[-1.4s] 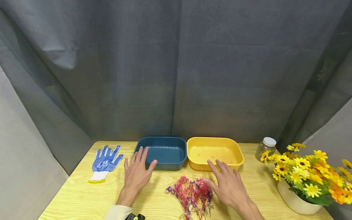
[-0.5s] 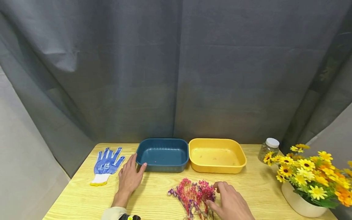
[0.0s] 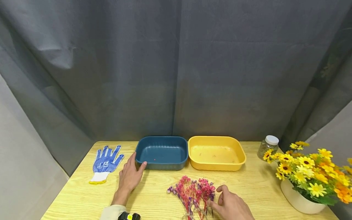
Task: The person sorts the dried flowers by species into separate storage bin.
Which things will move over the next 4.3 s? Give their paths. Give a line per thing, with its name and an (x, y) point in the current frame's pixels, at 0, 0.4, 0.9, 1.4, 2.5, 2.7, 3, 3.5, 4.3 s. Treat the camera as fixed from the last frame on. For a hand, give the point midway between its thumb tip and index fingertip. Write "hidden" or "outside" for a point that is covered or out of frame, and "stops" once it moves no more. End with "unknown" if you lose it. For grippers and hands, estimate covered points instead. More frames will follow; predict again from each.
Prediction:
pink dried flower sprig: (206, 190) (206, 190) (206, 189) (207, 187) (197, 166) (195, 162) (194, 157) (188, 147) (176, 141)
right hand: (215, 196) (213, 203) (209, 203) (212, 201) (206, 172) (203, 169) (200, 167) (194, 155) (183, 146)

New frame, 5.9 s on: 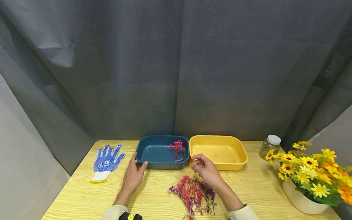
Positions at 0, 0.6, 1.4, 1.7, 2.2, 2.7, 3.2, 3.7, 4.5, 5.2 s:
large pink dried flower sprig: (187, 191) (187, 191) (187, 191) (187, 191) (187, 191) (187, 191) (186, 186) (190, 178) stops
right hand: (196, 161) (200, 175) (205, 195) (205, 198) (202, 198) (205, 196) (205, 187) (209, 180) (207, 182) (205, 182)

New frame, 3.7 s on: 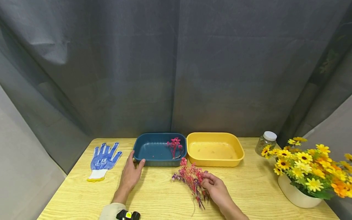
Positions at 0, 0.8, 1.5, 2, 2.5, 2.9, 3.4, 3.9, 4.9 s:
small pink dried flower sprig: (195, 174) (195, 174) (195, 174) (199, 173) (195, 160) (186, 148) (181, 143) (171, 150) (171, 150)
right hand: (206, 177) (204, 179) (203, 179) (204, 175) (198, 160) (191, 148) (187, 143) (188, 145) (195, 162)

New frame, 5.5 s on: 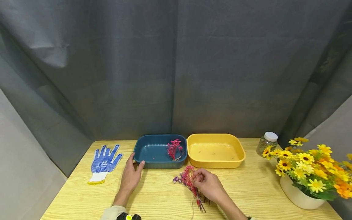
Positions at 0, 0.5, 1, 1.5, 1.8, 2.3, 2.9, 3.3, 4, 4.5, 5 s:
large pink dried flower sprig: (189, 178) (189, 178) (190, 177) (190, 177) (192, 171) (190, 176) (189, 175) stops
right hand: (198, 177) (197, 185) (198, 189) (200, 187) (202, 181) (200, 185) (202, 189) (200, 183) (201, 192) (201, 184) (201, 186)

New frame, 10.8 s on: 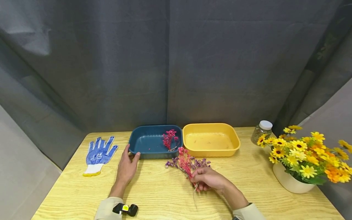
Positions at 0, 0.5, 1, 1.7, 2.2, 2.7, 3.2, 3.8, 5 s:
large pink dried flower sprig: (185, 161) (186, 155) (184, 142) (170, 129) (157, 137) stops
left hand: (140, 147) (140, 146) (140, 147) (140, 147) (140, 147) (140, 146) (143, 143) (161, 148) (185, 165)
right hand: (196, 179) (194, 170) (190, 156) (176, 139) (175, 136) (181, 138) (193, 143) (208, 145) (237, 141)

